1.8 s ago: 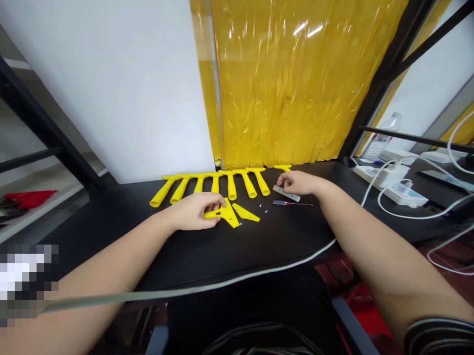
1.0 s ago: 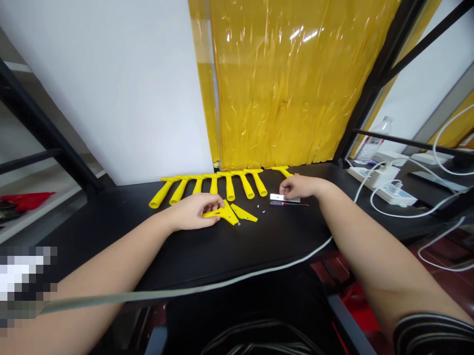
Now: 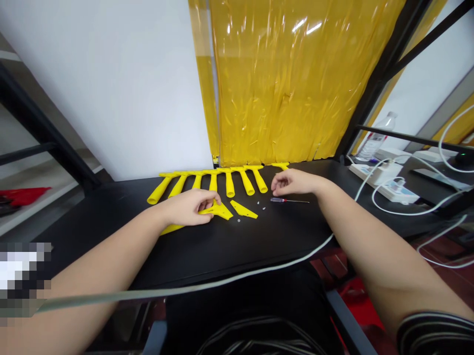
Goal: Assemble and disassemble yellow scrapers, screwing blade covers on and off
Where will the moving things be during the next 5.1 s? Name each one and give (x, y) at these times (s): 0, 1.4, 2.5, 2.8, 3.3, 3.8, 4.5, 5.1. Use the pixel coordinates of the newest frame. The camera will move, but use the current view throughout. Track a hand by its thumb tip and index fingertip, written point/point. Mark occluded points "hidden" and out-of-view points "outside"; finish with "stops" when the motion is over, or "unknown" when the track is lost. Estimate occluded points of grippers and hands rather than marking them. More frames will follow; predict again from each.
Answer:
yellow scraper body: (204, 212) (200, 216) (201, 215) (200, 215) (192, 215) (191, 216) stops
yellow blade cover: (244, 209) (244, 209) (244, 209) (244, 209) (242, 206) (252, 192) (243, 203) (243, 222)
left hand: (211, 217)/(219, 208) (204, 222)/(217, 214) (205, 222)/(217, 213) (205, 222)/(217, 213) (207, 208)/(207, 208) (205, 207)/(205, 207) (204, 209)/(206, 208) (205, 211)/(200, 207)
right hand: (274, 193)/(273, 190) (264, 207)/(259, 213) (282, 178)/(278, 181) (277, 175)/(275, 177) (249, 213)/(241, 207) (257, 199)/(250, 194) (244, 206)/(242, 208) (250, 223)/(250, 223)

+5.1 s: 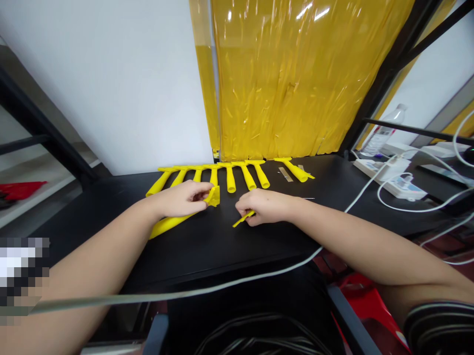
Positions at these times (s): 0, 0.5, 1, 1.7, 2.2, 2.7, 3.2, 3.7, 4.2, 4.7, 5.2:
yellow scraper body: (188, 214) (186, 216) (185, 217) (186, 217) (186, 219) (186, 217) (207, 205) (244, 172) (276, 165) (276, 169) (275, 170)
yellow blade cover: (244, 218) (278, 168) (282, 161) (273, 172) (276, 174) (276, 172) (276, 171) (287, 172) stops
left hand: (205, 206)/(200, 202) (208, 207)/(204, 203) (208, 208)/(209, 204) (208, 208)/(216, 202) (208, 209)/(217, 202) (213, 203)/(219, 193) (222, 193)/(216, 170) (241, 155)/(224, 155) (241, 165)/(235, 158) (234, 187)/(233, 187) (230, 190)/(230, 192)
right hand: (251, 219)/(251, 219) (282, 171)/(281, 169) (284, 166)/(281, 161) (273, 175)/(270, 173) (276, 177)/(278, 175) (277, 175)/(277, 174) (277, 170)/(280, 170) (236, 197)/(238, 177) (273, 171)/(274, 168) (273, 173)/(275, 169) (278, 167)/(283, 168)

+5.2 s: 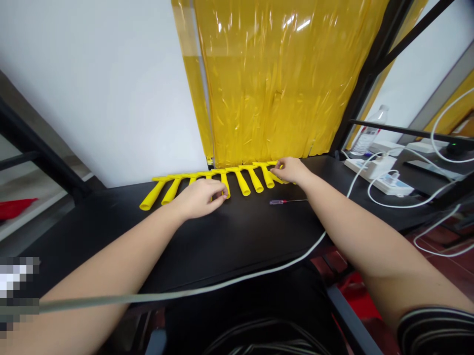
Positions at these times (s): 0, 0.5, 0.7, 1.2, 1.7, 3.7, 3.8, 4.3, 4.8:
left hand: (224, 196)/(225, 199) (220, 196)/(220, 198) (219, 197)/(219, 199) (219, 198)/(219, 200) (219, 199)/(220, 201) (218, 199)/(221, 199) (221, 201)/(224, 202) (231, 204)/(237, 195) (230, 205)/(236, 196)
right hand: (272, 171)/(276, 171) (263, 187)/(265, 177) (268, 190)/(266, 176) (280, 183)/(272, 180) (280, 181)/(274, 180) (288, 162)/(280, 161) (257, 173)/(256, 174) (239, 188)/(242, 185) (250, 181)/(257, 176)

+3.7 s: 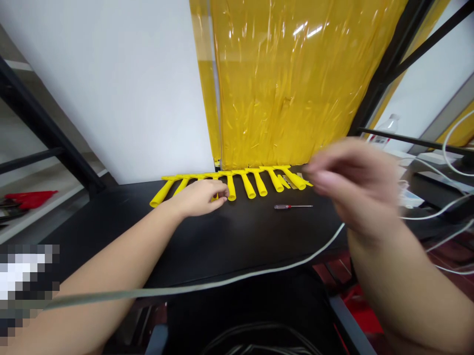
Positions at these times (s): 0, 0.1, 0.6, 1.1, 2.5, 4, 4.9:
yellow scraper with blade: (260, 182) (260, 182) (260, 182) (259, 180) (216, 191) (239, 218) (240, 218)
small red-handled screwdriver: (290, 206) (290, 206) (290, 206) (290, 206) (290, 206) (250, 192) (251, 194)
left hand: (225, 199)/(227, 200) (228, 202)/(230, 203) (236, 205)/(242, 197) (235, 206)/(241, 198) (229, 186)/(225, 175) (241, 227)/(242, 218) (242, 227)/(241, 220)
right hand: (296, 168)/(288, 166) (264, 176)/(263, 177) (245, 190)/(247, 188) (255, 184)/(262, 179) (259, 187)/(264, 186) (249, 192)/(249, 177) (251, 180)/(250, 177)

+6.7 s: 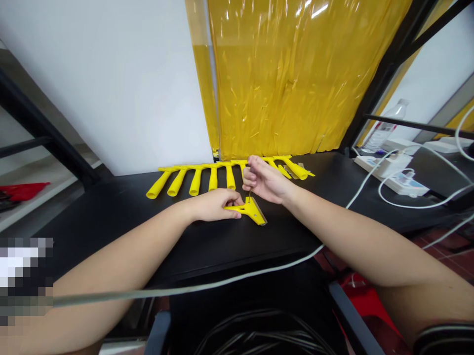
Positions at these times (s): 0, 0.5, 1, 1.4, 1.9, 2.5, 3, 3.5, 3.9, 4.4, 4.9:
small red-handled screwdriver: (251, 184) (251, 183) (253, 182) (251, 182) (253, 184) (251, 185) (252, 185) (260, 190) (257, 199) stops
right hand: (250, 159)/(252, 166) (247, 161)/(251, 169) (249, 156)/(250, 171) (247, 160)/(249, 173) (250, 156)/(248, 169) (249, 160)/(252, 171) (250, 159)/(251, 174) (260, 160)/(265, 173) (254, 174)/(261, 182) (255, 177)/(260, 184) (258, 181)/(263, 182)

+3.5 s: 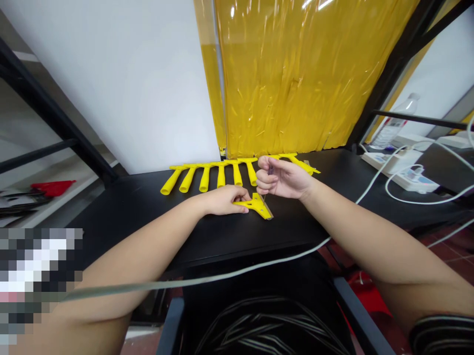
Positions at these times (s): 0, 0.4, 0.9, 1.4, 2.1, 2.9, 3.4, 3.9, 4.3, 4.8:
small red-handled screwdriver: (267, 185) (264, 193) (265, 193) (265, 194) (266, 194) (264, 194) (265, 195) (265, 195) (264, 195) (269, 194)
right hand: (266, 156)/(271, 169) (260, 170)/(267, 178) (262, 173)/(266, 179) (264, 177)/(269, 178) (264, 175)/(268, 179) (263, 184)/(266, 181) (265, 172)/(268, 181) (263, 167)/(268, 183) (261, 173)/(264, 185) (260, 168)/(266, 187)

